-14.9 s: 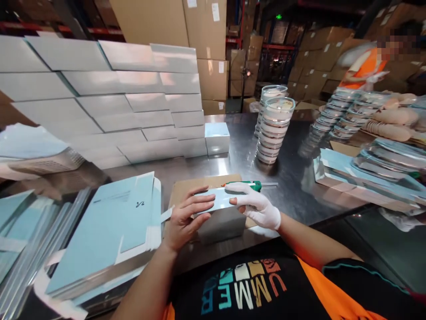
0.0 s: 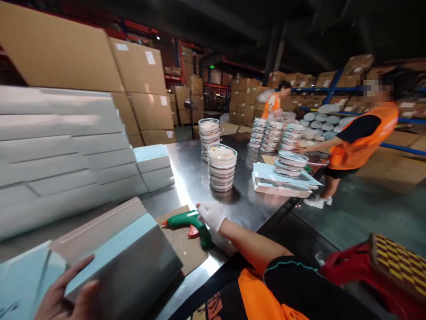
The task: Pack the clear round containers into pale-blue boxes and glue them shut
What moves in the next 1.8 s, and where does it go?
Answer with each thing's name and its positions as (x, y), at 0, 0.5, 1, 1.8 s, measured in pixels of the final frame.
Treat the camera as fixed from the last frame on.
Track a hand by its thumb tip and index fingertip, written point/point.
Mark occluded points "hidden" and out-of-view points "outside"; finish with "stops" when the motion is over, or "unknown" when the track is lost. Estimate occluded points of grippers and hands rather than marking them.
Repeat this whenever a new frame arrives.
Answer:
pale-blue box: hidden (142, 250) (138, 277) (135, 266)
right hand: (192, 206)/(192, 213) (153, 284)/(156, 247) (159, 263)/(160, 252) (158, 266)/(161, 213)

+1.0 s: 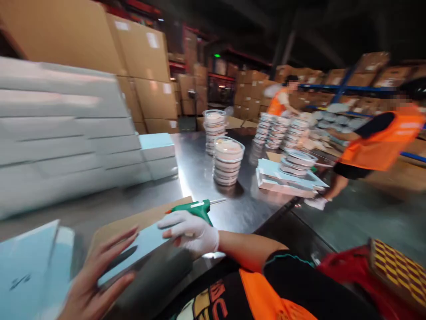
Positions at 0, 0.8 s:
pale-blue box: (146, 267) (143, 255)
left hand: (134, 266)/(141, 240) (133, 278)/(144, 251)
right hand: (168, 254)/(167, 243) (166, 257)/(168, 204)

